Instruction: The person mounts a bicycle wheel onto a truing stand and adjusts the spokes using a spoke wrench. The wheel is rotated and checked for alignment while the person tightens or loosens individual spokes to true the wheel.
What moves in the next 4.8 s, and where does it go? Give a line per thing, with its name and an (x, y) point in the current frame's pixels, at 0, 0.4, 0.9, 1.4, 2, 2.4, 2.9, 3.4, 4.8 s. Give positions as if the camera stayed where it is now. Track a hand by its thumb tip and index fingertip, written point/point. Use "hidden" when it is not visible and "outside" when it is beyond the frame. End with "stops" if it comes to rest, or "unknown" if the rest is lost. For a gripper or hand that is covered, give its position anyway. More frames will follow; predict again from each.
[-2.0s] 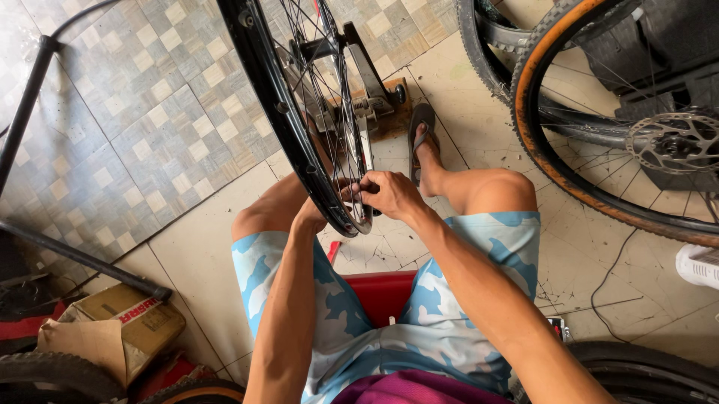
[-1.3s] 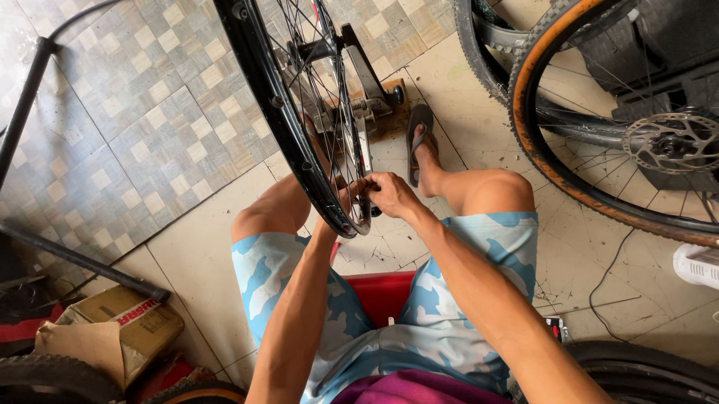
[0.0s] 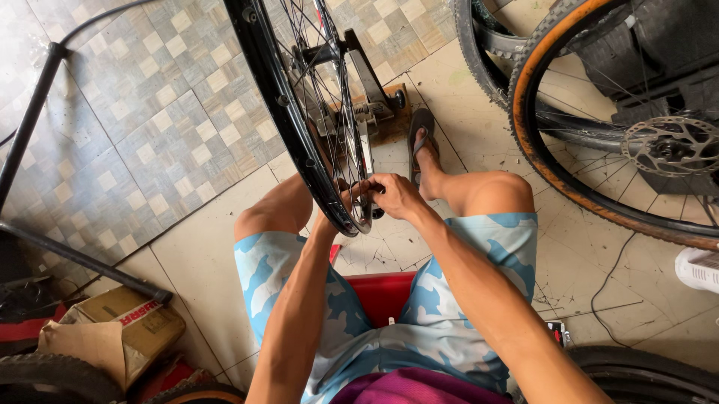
left hand: (364, 184)/(353, 189) (359, 177)/(348, 188) (353, 174)/(347, 171) (356, 183)/(362, 183) (365, 182)/(347, 196) (353, 180)/(352, 169) (359, 182)/(344, 196) (349, 167)/(344, 170) (356, 181)/(358, 190)

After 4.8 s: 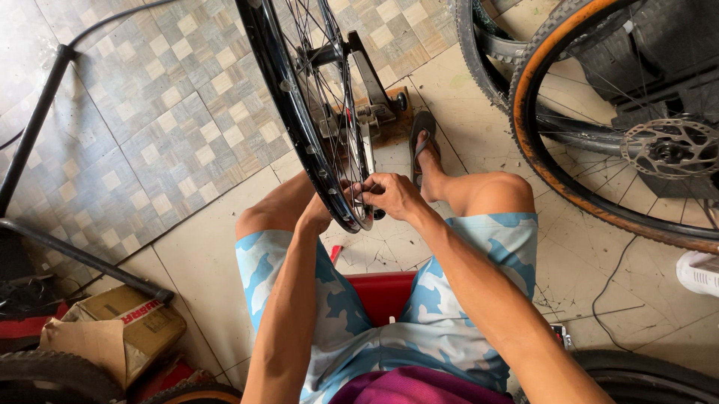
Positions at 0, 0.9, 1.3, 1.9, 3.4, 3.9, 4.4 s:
left hand: (357, 184)/(359, 194) (359, 172)/(355, 169) (356, 173)/(353, 175) (359, 181)/(351, 190) (361, 186)/(356, 197) (364, 181)/(351, 192) (352, 176)/(347, 177)

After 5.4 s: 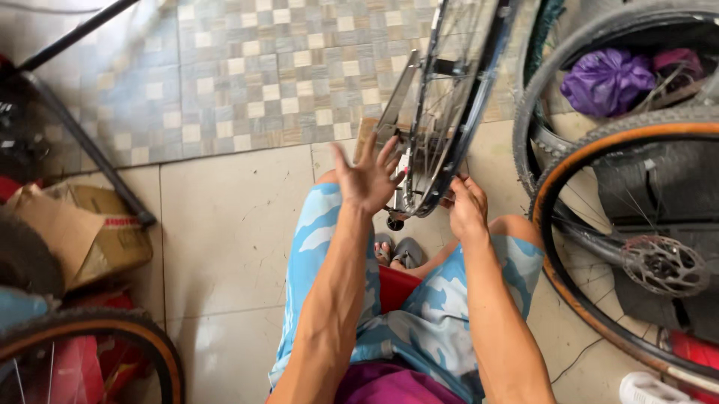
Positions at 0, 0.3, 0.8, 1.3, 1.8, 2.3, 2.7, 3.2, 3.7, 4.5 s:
black tireless bicycle wheel: (455, 95) (455, 95) (429, 99) (423, 97) (430, 100) (424, 99) (437, 97) (426, 94) (432, 98) (426, 96)
small metal spoke wrench: (454, 183) (462, 181) (439, 187) (430, 189) (429, 192) (434, 196) (419, 190) (436, 185) (432, 189) (430, 198)
left hand: (334, 149)/(379, 136) (343, 140)/(401, 127) (428, 183)/(424, 181) (424, 182)/(425, 179) (426, 185)/(412, 194) (425, 187)/(408, 193) (432, 168)/(425, 171) (423, 171)/(416, 173) (431, 179)/(427, 180) (426, 187)/(408, 191)
right hand: (454, 178)/(449, 174) (469, 186)/(462, 183) (439, 194)/(441, 195) (432, 194)/(432, 195) (430, 196)/(426, 197) (430, 195)/(423, 189) (423, 192)/(420, 191) (436, 188)/(438, 189) (432, 193)/(435, 194) (428, 198)/(423, 193)

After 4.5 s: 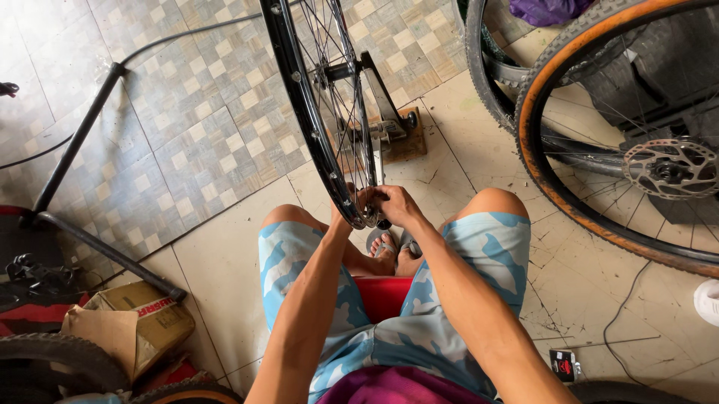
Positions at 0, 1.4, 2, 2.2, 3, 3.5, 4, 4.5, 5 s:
black tireless bicycle wheel: (328, 103) (354, 109) (357, 108) (356, 105) (360, 100) (356, 95) (364, 99) (347, 99) (347, 98)
small metal spoke wrench: (374, 198) (381, 195) hidden hidden hidden (392, 199) (393, 198) (384, 199) (389, 184)
left hand: (371, 187)/(357, 196) (362, 177)/(368, 175) (367, 186)/(372, 183) (367, 185)/(373, 187) (370, 188)/(377, 191) (369, 190)/(376, 196) (373, 192)/(374, 197) (359, 174)/(362, 172) (362, 181)/(367, 181)
right hand: (372, 199)/(367, 195) (367, 197)/(375, 195) (374, 206)/(382, 200) (370, 206)/(374, 196) (373, 204)/(380, 204) (377, 207)/(383, 206) (380, 203)/(383, 199) (379, 202)/(377, 199) (390, 189)/(394, 188)

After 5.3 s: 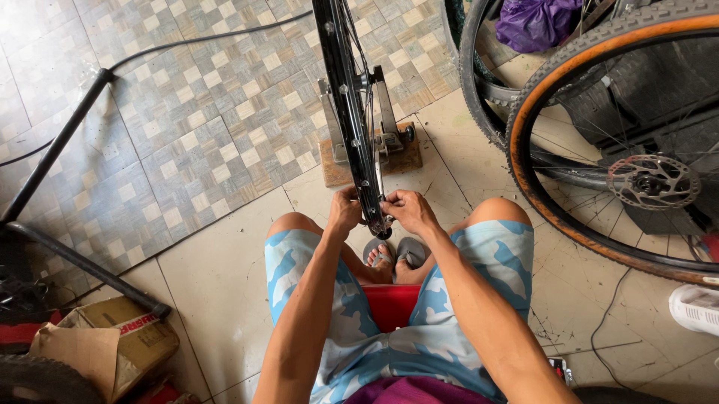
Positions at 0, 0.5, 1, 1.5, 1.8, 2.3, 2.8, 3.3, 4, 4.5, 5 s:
left hand: (369, 197)/(370, 191) (368, 196)/(371, 190) (373, 199)/(369, 205) (374, 192)/(369, 201) (378, 192)/(372, 188) (369, 192)/(370, 188) (361, 197)/(369, 190) (366, 191)/(371, 187) (370, 202)/(374, 205) (370, 199)/(364, 205) (367, 192)/(367, 193)
right hand: (383, 206)/(385, 205) (381, 206)/(382, 206) (378, 210)/(378, 208) (378, 207)/(373, 206) (380, 200)/(378, 197) (377, 210)/(380, 210) (377, 212)/(384, 212) (375, 209)/(376, 207) (372, 216)/(382, 213) (377, 214)/(374, 212) (376, 210)/(372, 209)

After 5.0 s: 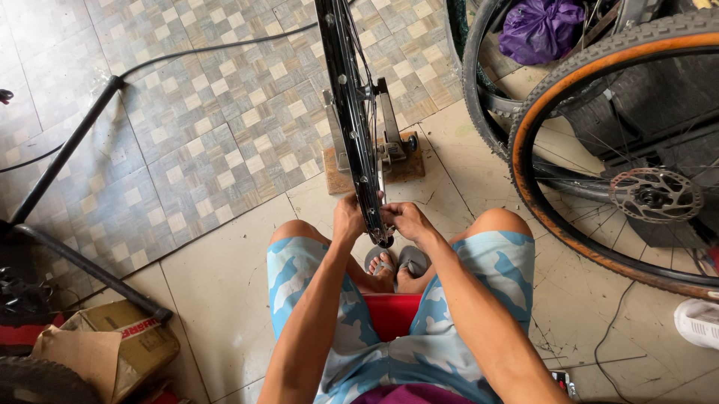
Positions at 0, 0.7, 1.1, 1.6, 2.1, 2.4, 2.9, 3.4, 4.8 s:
left hand: (372, 198)/(372, 199) (370, 202)/(371, 201) (377, 202)/(375, 200) (375, 205)/(373, 213) (371, 203)/(374, 205) (366, 199)/(371, 196) (368, 200)/(369, 201) (372, 205)/(368, 215) (375, 205)/(373, 204)
right hand: (381, 216)/(377, 215) (386, 205)/(390, 205) (383, 209)/(387, 209) (382, 214)/(380, 213) (382, 214)/(377, 210) (382, 211)/(383, 211) (380, 215)/(378, 215) (381, 214)/(379, 213) (383, 211)/(385, 210)

